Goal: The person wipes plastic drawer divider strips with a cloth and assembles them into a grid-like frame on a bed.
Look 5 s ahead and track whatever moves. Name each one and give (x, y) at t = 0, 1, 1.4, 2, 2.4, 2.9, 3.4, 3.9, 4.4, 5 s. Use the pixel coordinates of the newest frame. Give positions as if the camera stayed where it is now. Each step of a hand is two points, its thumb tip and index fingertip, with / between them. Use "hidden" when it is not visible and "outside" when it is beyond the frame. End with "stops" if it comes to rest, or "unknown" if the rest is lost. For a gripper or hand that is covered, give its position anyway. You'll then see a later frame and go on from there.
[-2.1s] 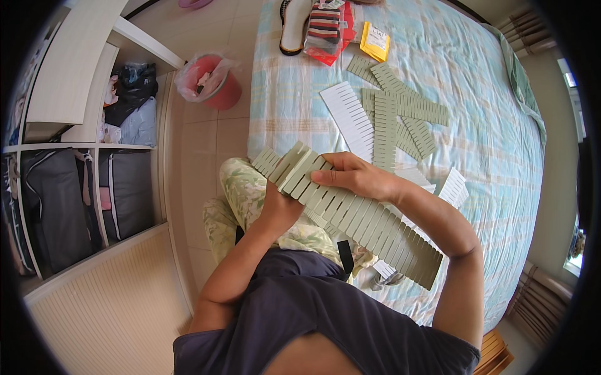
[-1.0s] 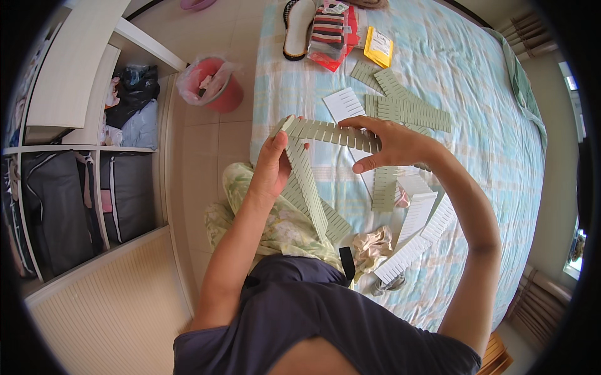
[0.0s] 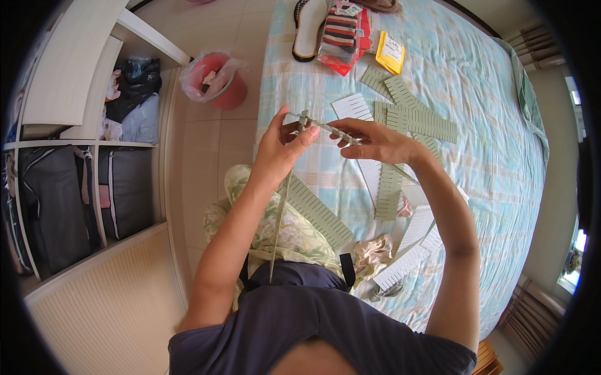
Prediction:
green slotted divider strip: (362, 145) (356, 146) (358, 146) (358, 162) (356, 165) (355, 170) (351, 175) (344, 191) (346, 197) (343, 203)
green slotted divider strip: (282, 206) (295, 203) (291, 196) (297, 205) (298, 205) (297, 200) (299, 210) (299, 218) (299, 223) (298, 224)
left hand: (316, 130)/(293, 110) (326, 236)/(306, 158) (319, 232)/(296, 150) (330, 247)/(295, 145) (329, 251)/(292, 136) (330, 245)/(296, 130) (336, 250)/(302, 130) (335, 255)/(313, 139) (331, 258)/(316, 148) (329, 260)/(315, 152)
right hand: (344, 155)/(330, 127) (336, 171)/(333, 113) (341, 173)/(342, 106) (341, 193)/(327, 128) (342, 196)/(323, 131) (344, 200)/(327, 133) (344, 215)/(328, 134) (329, 264)/(328, 145) (328, 253)/(328, 155) (319, 259)/(328, 157)

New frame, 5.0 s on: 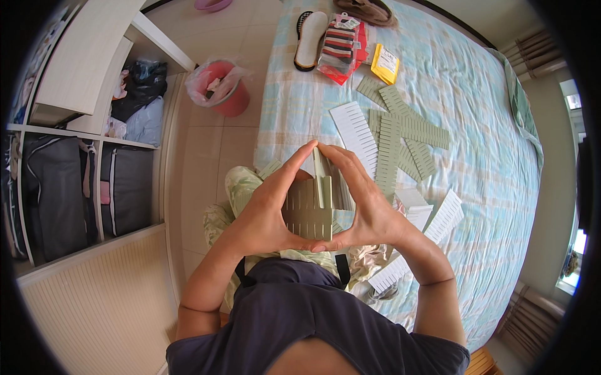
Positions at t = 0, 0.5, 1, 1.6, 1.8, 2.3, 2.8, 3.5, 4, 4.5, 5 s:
green slotted divider strip: (338, 189) (341, 197) (339, 202) (341, 204) (334, 200) (351, 232) (351, 226) (347, 225) (343, 223) (336, 236) (331, 145)
green slotted divider strip: (297, 208) (296, 212) (294, 217) (299, 217) (300, 219) (300, 192) (293, 174) (300, 183) (295, 186) (293, 182) (276, 160)
left hand: (326, 246)/(314, 143) (326, 247)/(318, 146) (324, 255)/(317, 153) (330, 256)/(326, 157) (332, 257)/(327, 159) (300, 193)/(304, 181) (295, 174)/(294, 169) (298, 182)/(301, 168) (298, 192)/(306, 173) (301, 189)/(312, 160) (222, 111)/(219, 79)
right hand: (315, 245)/(325, 147) (314, 245)/(330, 153) (313, 255)/(327, 156) (317, 260)/(333, 161) (324, 261)/(331, 165) (337, 184)/(333, 170) (347, 150)/(331, 150) (351, 154)/(335, 153) (351, 155)/(324, 147) (314, 193)/(312, 134) (387, 213)/(386, 211)

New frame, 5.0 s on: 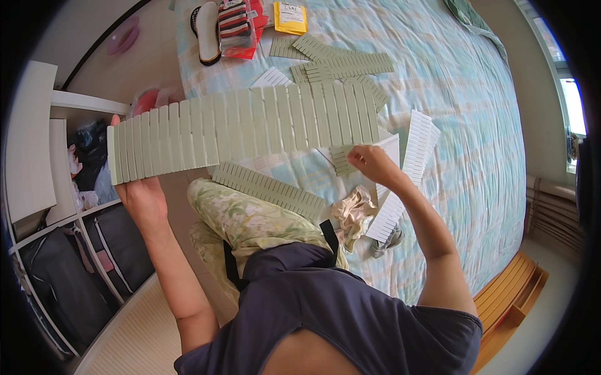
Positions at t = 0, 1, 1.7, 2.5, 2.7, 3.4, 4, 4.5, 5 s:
green slotted divider strip: (244, 125) (170, 67) (68, 227) (57, 268) (57, 280) (64, 237) (117, 204) (139, 207) (192, 129)
green slotted divider strip: (198, 166) (174, 147) (100, 261) hidden hidden (75, 279) (92, 256) (102, 255) (123, 225)
beige cleaning cloth: hidden hidden hidden hidden hidden (43, 293) (36, 284) (37, 245) (98, 199)
left hand: (129, 152)/(118, 125) (119, 162)/(116, 144) (82, 267)/(71, 266) (66, 290)/(60, 287) (66, 297)/(59, 293) (68, 271)/(58, 265) (85, 245)/(62, 231) (123, 209)/(89, 191) (164, 187)/(142, 165)
right hand: (351, 161)/(350, 159) (394, 183)/(388, 182) (58, 162)/(54, 175) unknown

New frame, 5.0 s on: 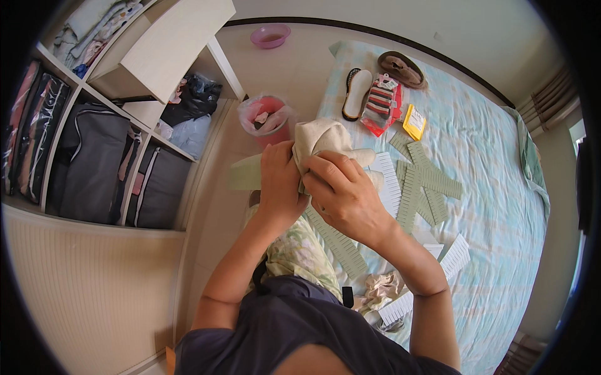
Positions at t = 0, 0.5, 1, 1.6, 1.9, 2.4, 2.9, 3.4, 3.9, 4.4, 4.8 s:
green slotted divider strip: (362, 159) (339, 176) (318, 191) (305, 182) (354, 195) (298, 184) (322, 157) (314, 157) (326, 179) (321, 183) (331, 180)
green slotted divider strip: (250, 173) (250, 182) (250, 184) (267, 195) (277, 201) (291, 210) (292, 215) (277, 223) (314, 242) (339, 235) (388, 206)
beige cleaning cloth: (324, 145) (327, 152) (321, 156) (331, 162) (320, 176) (348, 187) (344, 228) (292, 215) (331, 239) (379, 197) (327, 221)
left hand: (305, 177)/(311, 152) (303, 183)/(307, 160) (295, 177)/(300, 151) (257, 166)/(248, 135) (267, 182)/(257, 158) (258, 173)/(252, 152) (259, 182)/(253, 162) (270, 199)/(267, 192) (295, 215)/(292, 212) (306, 220)/(309, 213) (311, 211)/(324, 212)
right hand: (318, 195)/(311, 180) (320, 199)/(312, 185) (340, 189)/(335, 175) (329, 211)/(326, 173) (293, 222)/(286, 180) (330, 224)/(332, 191) (350, 248)/(353, 232) (296, 255)/(294, 220) (336, 257)/(328, 239) (370, 215)/(381, 193) (323, 252)/(314, 238)

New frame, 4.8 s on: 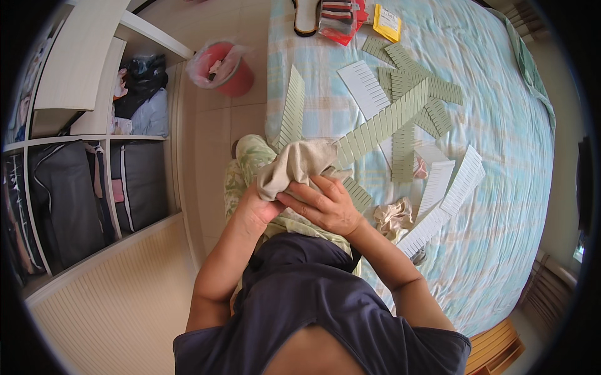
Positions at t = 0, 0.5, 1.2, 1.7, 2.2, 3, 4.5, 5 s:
green slotted divider strip: (293, 111) (279, 108) (266, 106) (268, 102) (275, 106) (294, 128) (310, 142) (303, 157)
green slotted divider strip: (376, 127) (366, 122) (352, 95) (357, 90) (364, 103) (321, 141) (291, 150) (248, 175)
beige cleaning cloth: (299, 167) (325, 164) (320, 155) (307, 169) (314, 165) (369, 119) (309, 203) (343, 179)
left hand: (279, 156)/(297, 152) (284, 141)/(300, 141) (282, 136)/(301, 136) (278, 132)/(301, 133) (282, 144)/(303, 143) (275, 185)/(304, 182) (278, 150)/(276, 131) (228, 156)/(225, 138)
right hand: (308, 203)/(289, 192) (316, 193)/(300, 177) (318, 178)/(315, 160) (302, 169)/(299, 155) (312, 174)/(309, 163) (368, 122)/(369, 108) (322, 218)/(314, 207) (341, 166)/(336, 138)

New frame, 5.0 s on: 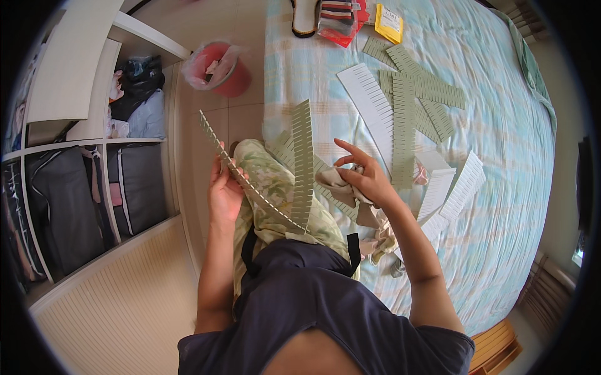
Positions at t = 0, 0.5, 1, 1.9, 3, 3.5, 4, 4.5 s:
green slotted divider strip: (302, 164) (346, 143) (396, 129) (381, 134) (381, 134) (381, 134) (408, 133) (410, 140)
green slotted divider strip: (246, 182) (253, 157) (303, 133) (287, 132) (287, 132) (287, 132) (321, 136) (324, 135)
green slotted divider strip: (321, 178) (321, 178) (321, 178) (321, 178) (321, 178) (312, 167) (265, 156) (240, 192)
beige cleaning cloth: (343, 187) (393, 176) (366, 156) (56, 88) hidden (41, 106) stops
left hand: (225, 163)/(222, 144) (239, 125)/(244, 122) (288, 106)/(274, 92) (38, 83)/(36, 84) unknown
right hand: (340, 175)/(336, 145) (343, 163)/(342, 155) (360, 140)/(364, 135) (43, 65)/(59, 51) (337, 160)/(331, 154) (332, 165)/(334, 155) (372, 174)/(371, 165) (309, 111)/(312, 98)

